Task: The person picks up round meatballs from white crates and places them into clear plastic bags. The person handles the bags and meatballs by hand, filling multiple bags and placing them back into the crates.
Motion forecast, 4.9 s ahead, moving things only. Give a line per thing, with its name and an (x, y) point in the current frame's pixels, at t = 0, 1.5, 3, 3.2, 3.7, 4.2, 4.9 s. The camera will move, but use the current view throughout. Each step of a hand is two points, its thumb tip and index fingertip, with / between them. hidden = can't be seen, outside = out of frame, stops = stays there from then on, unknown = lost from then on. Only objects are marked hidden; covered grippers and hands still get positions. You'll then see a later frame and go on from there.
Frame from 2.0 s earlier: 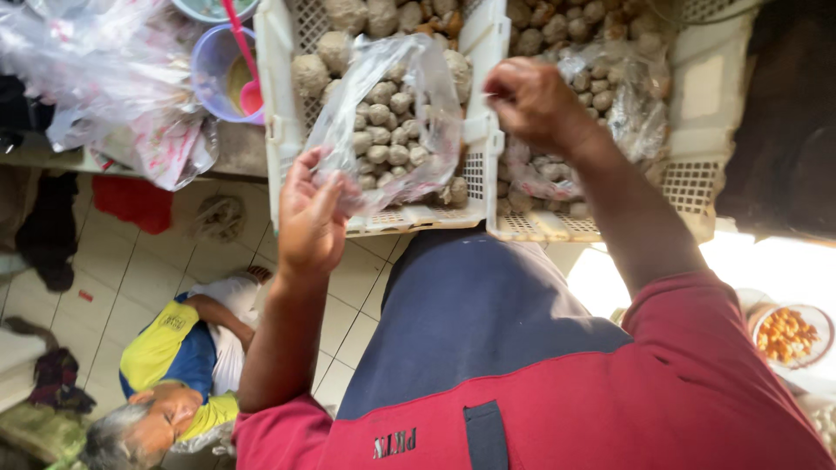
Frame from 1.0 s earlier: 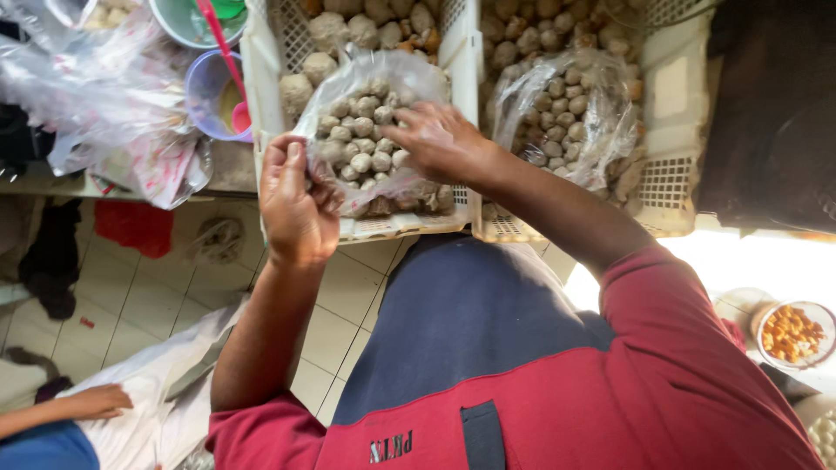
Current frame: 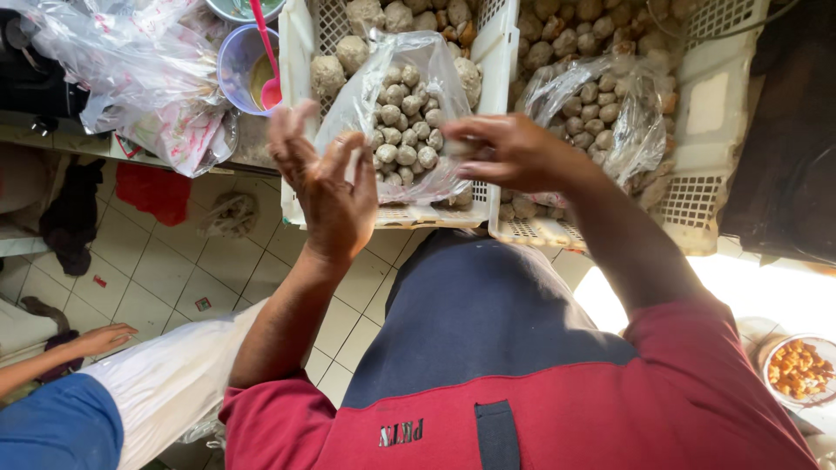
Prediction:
clear plastic bag of meatballs: (400, 124) (399, 134) (397, 130) (411, 116) (429, 113) (415, 114) (426, 125)
left hand: (365, 149)/(361, 145) (337, 145)/(337, 137) (343, 164)/(317, 133) (363, 139)/(364, 135) (347, 137)/(360, 111) (374, 167)/(378, 138) (378, 179)/(379, 152)
right hand: (461, 169)/(451, 140) (504, 154)/(486, 142) (445, 104)/(424, 93) (468, 78)/(468, 81) (553, 110)/(556, 108) (553, 174)/(551, 167) (571, 132)/(573, 128)

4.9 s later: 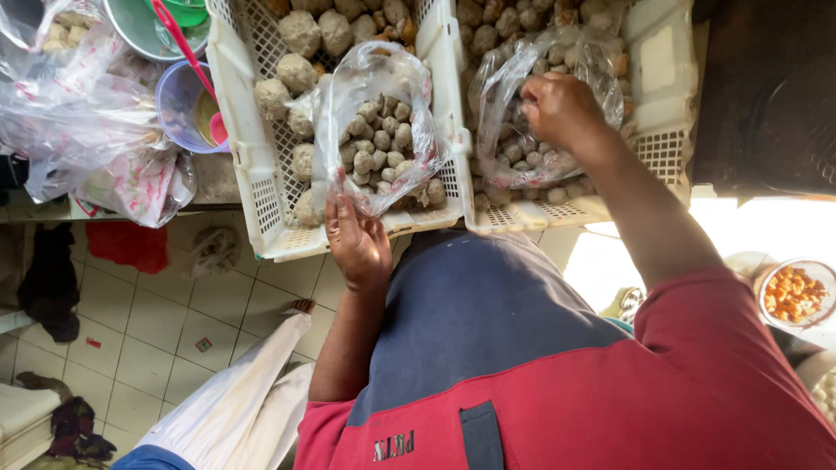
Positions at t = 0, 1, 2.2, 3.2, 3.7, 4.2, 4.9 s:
left hand: (341, 194)/(337, 166) (354, 194)/(346, 159) (343, 203)/(326, 171) (362, 192)/(345, 157) (351, 197)/(335, 164) stops
right hand: (526, 109)/(528, 105) (513, 100)/(511, 101) (495, 99)/(490, 100) (466, 129)/(466, 104) (514, 128)/(514, 122) (433, 148)/(428, 123) (556, 109)/(552, 103)

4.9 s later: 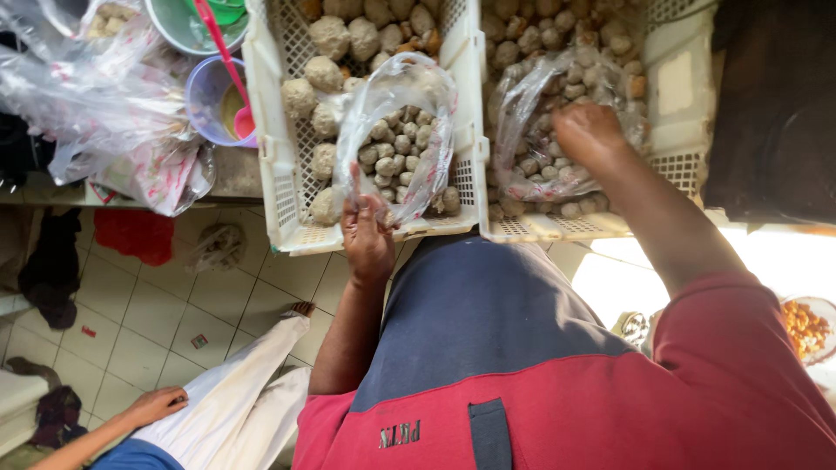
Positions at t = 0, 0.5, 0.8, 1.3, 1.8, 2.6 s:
right hand: (571, 127)/(567, 122) (518, 99)/(514, 88) (542, 146)/(542, 143) (544, 151)/(531, 151) (430, 179)/(412, 146) (460, 163)/(452, 138)

